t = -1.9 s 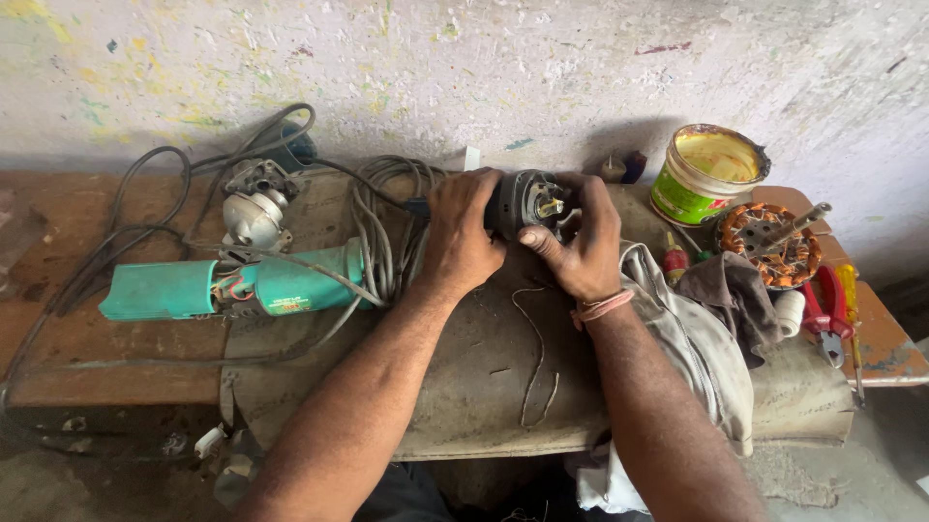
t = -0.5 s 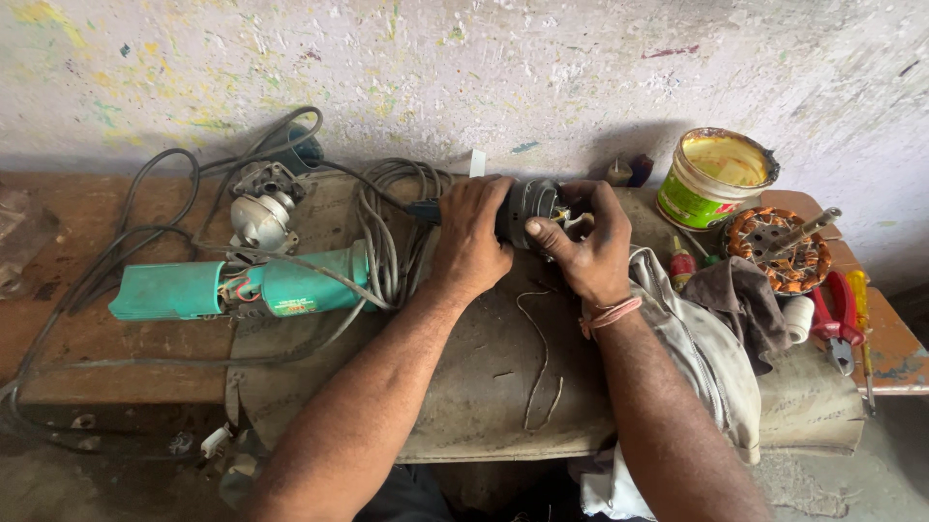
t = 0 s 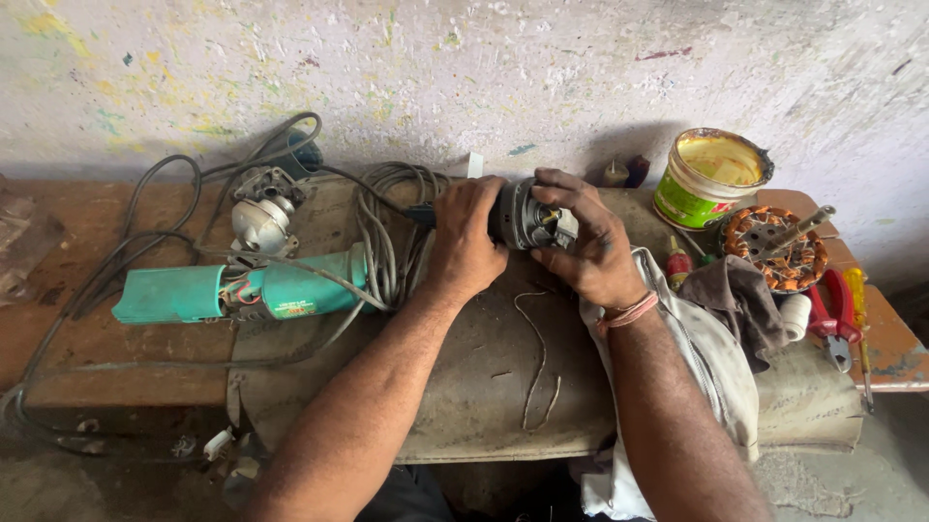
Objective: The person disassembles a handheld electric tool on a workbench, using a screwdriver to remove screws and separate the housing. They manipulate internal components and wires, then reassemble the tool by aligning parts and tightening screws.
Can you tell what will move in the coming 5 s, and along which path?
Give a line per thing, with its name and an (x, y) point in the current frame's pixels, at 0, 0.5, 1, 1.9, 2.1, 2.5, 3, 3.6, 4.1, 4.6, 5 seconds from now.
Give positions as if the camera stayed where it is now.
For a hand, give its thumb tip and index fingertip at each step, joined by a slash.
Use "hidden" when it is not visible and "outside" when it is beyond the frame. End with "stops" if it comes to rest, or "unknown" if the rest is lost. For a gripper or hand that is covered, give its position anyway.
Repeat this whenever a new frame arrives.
dark angle grinder motor body: (511, 213) (509, 209) (511, 212) (514, 210) (514, 213) (523, 200) (504, 191) (506, 193) (513, 205) stops
grey metal grinder gear head: hidden hidden hidden hidden hidden hidden (553, 247) (553, 224) (634, 169) (625, 191) (580, 208)
left hand: (502, 237)/(503, 180) (500, 239)/(501, 178) (502, 239)/(502, 180) (523, 241)/(502, 178) (500, 236)/(511, 174) (505, 234)/(515, 160) (517, 220)/(485, 155) (515, 226)/(485, 158) (519, 236)/(505, 170) (519, 239)/(505, 172) (521, 247)/(506, 176)
right hand: (535, 263)/(535, 195) (517, 238)/(555, 190) (523, 258)/(548, 177) (512, 276)/(566, 155) (510, 258)/(567, 158) (525, 211)/(588, 177) (567, 198)/(601, 199) (523, 230)/(572, 206) (657, 182)/(647, 148) (597, 233)/(629, 161) (587, 241)/(592, 174)

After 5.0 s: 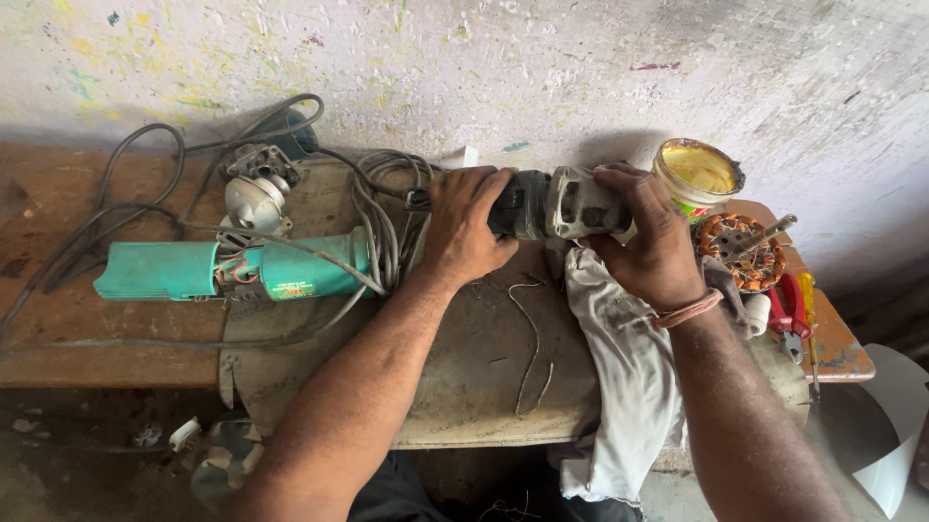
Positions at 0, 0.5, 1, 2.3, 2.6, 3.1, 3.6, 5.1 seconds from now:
dark angle grinder motor body: (508, 204) (507, 206) (508, 207) (496, 181) (505, 151) (506, 158) (498, 165) (508, 166)
grey metal grinder gear head: (586, 204) (578, 207) (576, 209) (544, 150) (552, 104) (544, 120) (533, 130) (541, 128)
left hand: (517, 241)/(509, 171) (517, 242)/(509, 172) (519, 243)/(512, 173) (550, 205)/(508, 139) (553, 180)/(511, 120) (551, 187)/(517, 136) (540, 195)/(512, 140) (551, 199)/(514, 89)
right hand: (587, 236)/(601, 173) (574, 250)/(589, 176) (572, 252)/(586, 181) (554, 205)/(538, 124) (556, 156)/(545, 76) (539, 168)/(536, 97) (540, 173)/(530, 105) (546, 174)/(542, 110)

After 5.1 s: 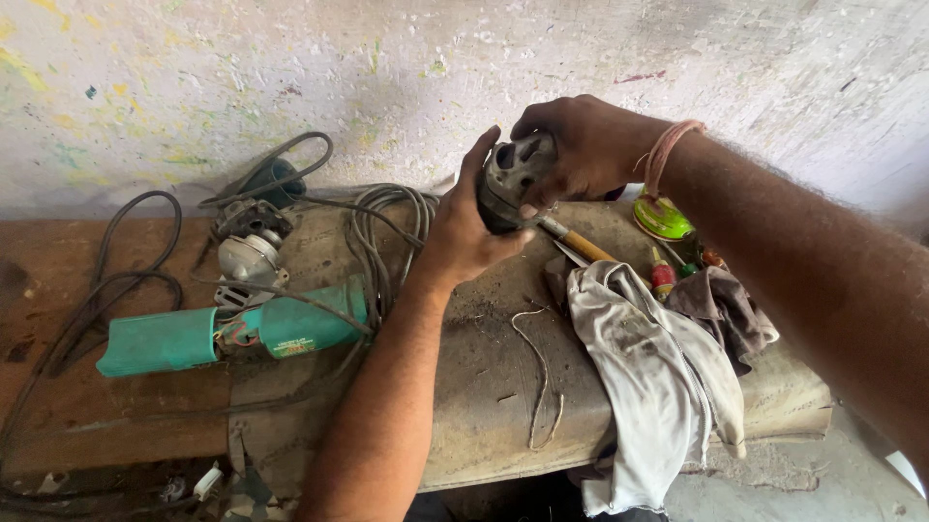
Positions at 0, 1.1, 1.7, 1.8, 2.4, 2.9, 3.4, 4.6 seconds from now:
grey metal grinder gear head: (523, 168) (534, 178) (531, 179) (528, 181) (536, 187) (534, 182) (537, 183) (519, 170)
left hand: (541, 237)/(491, 129) (531, 217)/(507, 144) (527, 219)/(503, 148) (526, 219)/(503, 147) (533, 228)/(509, 157) (526, 224)/(505, 151) (547, 242)/(512, 159) (538, 250)/(505, 144)
right hand: (533, 215)/(523, 147) (608, 150)/(571, 203) (557, 210)/(591, 179) (559, 213)/(590, 184) (568, 232)/(606, 180) (610, 177)/(574, 221) (522, 234)/(533, 166) (495, 212)/(521, 140)

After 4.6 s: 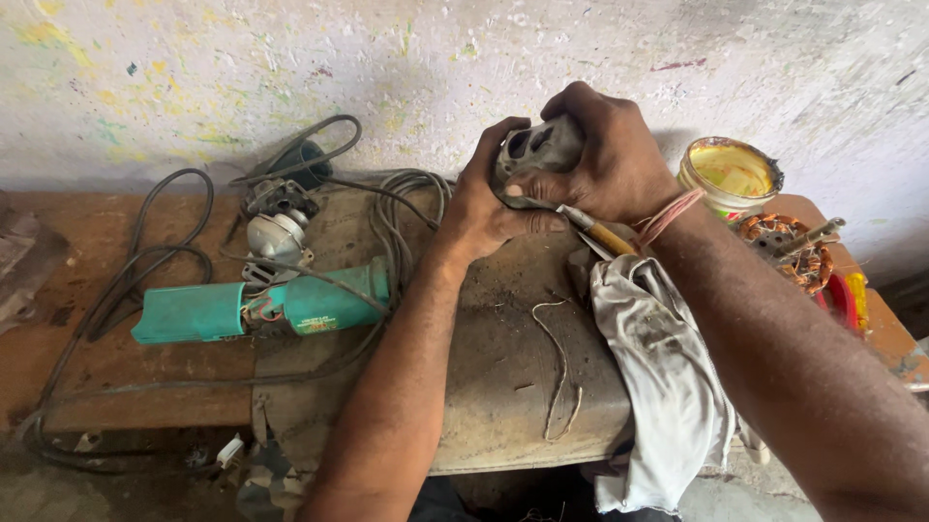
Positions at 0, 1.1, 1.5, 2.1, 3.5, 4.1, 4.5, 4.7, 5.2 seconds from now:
dark angle grinder motor body: (502, 186) (505, 215) (505, 217) (505, 218) (506, 221) (508, 223) (511, 225) (513, 224) (521, 212)
grey metal grinder gear head: (543, 149) (555, 162) (556, 165) (556, 168) (556, 170) (557, 169) (562, 173) (565, 172) (582, 180)
white cloth rag: (663, 370) (663, 370) (663, 370) (663, 370) (663, 381) (685, 395) (700, 394) stops
small dark screw: hidden hidden hidden hidden hidden (615, 286) (622, 275) (625, 269) (635, 254)
left hand: (558, 231)/(530, 124) (540, 193)/(529, 133) (539, 198)/(529, 138) (540, 202)/(529, 138) (538, 200)/(529, 142) (542, 201)/(532, 142) (544, 204)/(535, 144) (550, 205)/(539, 144) (561, 213)/(547, 154)
right hand: (517, 190)/(546, 119) (590, 187)/(620, 153) (659, 154)/(607, 189) (591, 206)/(628, 166) (625, 291)/(630, 267) (655, 273)/(662, 271) (621, 311)/(605, 281) (621, 301)/(606, 289) (642, 264)/(646, 250)

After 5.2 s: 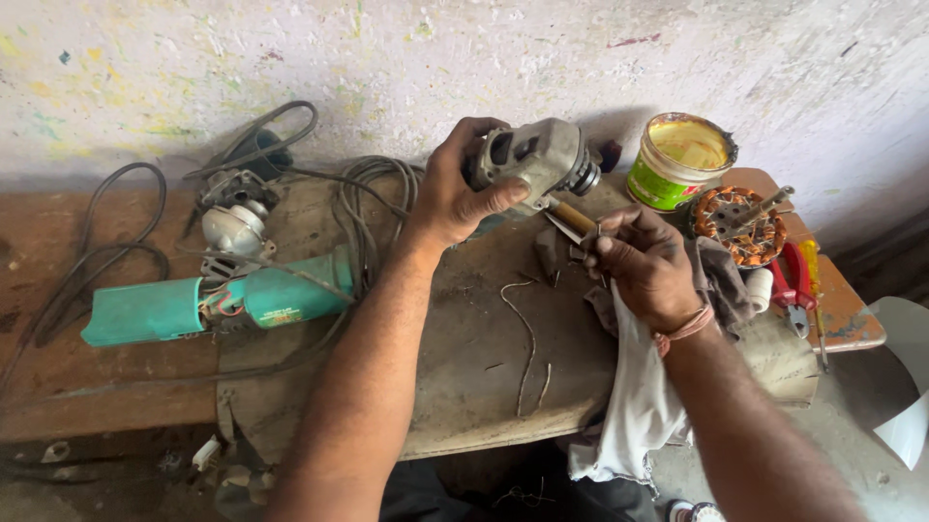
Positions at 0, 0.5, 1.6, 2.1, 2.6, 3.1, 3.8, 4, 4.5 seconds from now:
dark angle grinder motor body: (482, 196) (520, 199) stops
grey metal grinder gear head: (540, 160) (574, 193) (575, 187) (566, 190) (561, 188) (554, 188) (555, 188) (551, 189) (547, 188)
small dark screw: (599, 232) (629, 205) hidden hidden hidden hidden hidden hidden hidden
left hand: (520, 194)/(506, 135) (573, 236)/(544, 164) (572, 242)/(548, 158) (574, 244)/(547, 156) (575, 244)/(549, 159) (574, 246)/(547, 159) (569, 239)/(549, 155) (571, 241)/(547, 158) (563, 237)/(543, 153)
right hand: (607, 242)/(610, 228) (637, 211)/(640, 191) (662, 172)/(677, 139) (599, 195)/(584, 185) (570, 219)/(566, 201) (561, 213)/(557, 198) (558, 221)/(563, 177) (561, 216)/(561, 194) (555, 208)/(555, 193)

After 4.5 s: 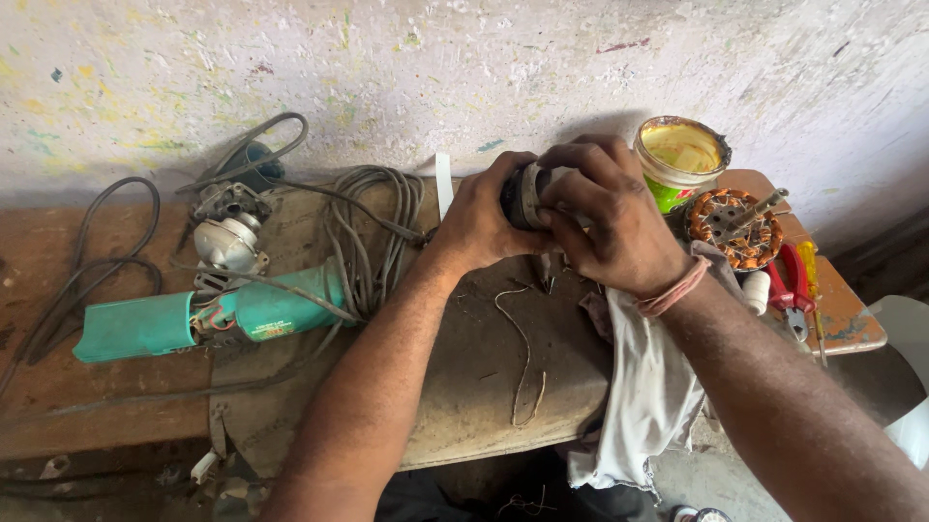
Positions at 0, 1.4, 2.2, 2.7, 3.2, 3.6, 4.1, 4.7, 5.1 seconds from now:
dark angle grinder motor body: (511, 200) (490, 187) (475, 178) (476, 172) (477, 176) (480, 181) (521, 213) (465, 222) (457, 224)
grey metal grinder gear head: (540, 194) (548, 172) (532, 161) (536, 158) (537, 163) (540, 169) (577, 208) (537, 218) (528, 224)
white cloth rag: (649, 368) (649, 368) (818, 417) (640, 485) (599, 504) stops
brown cloth rag: (595, 312) (595, 312) (595, 312) (595, 312) (656, 341) (644, 355) stops
green-handled screwdriver: hidden hidden (682, 246) (682, 246) (682, 246) (682, 246) (690, 263) (776, 260) (669, 254)
left hand: (558, 243)/(536, 160) (546, 232)/(517, 148) (533, 220)/(505, 140) (535, 218)/(509, 137) (538, 222)/(511, 141) (537, 229)/(512, 147) (571, 266)/(552, 175) (527, 265)/(518, 176) (517, 266)/(514, 191)
right hand: (548, 215)/(547, 200) (641, 209)/(676, 178) (750, 382)/(740, 350) (651, 474)/(627, 437) (692, 301)/(686, 275) (702, 285)/(704, 282) (695, 284)/(711, 270) (819, 264)/(812, 259) (672, 244)/(685, 233)

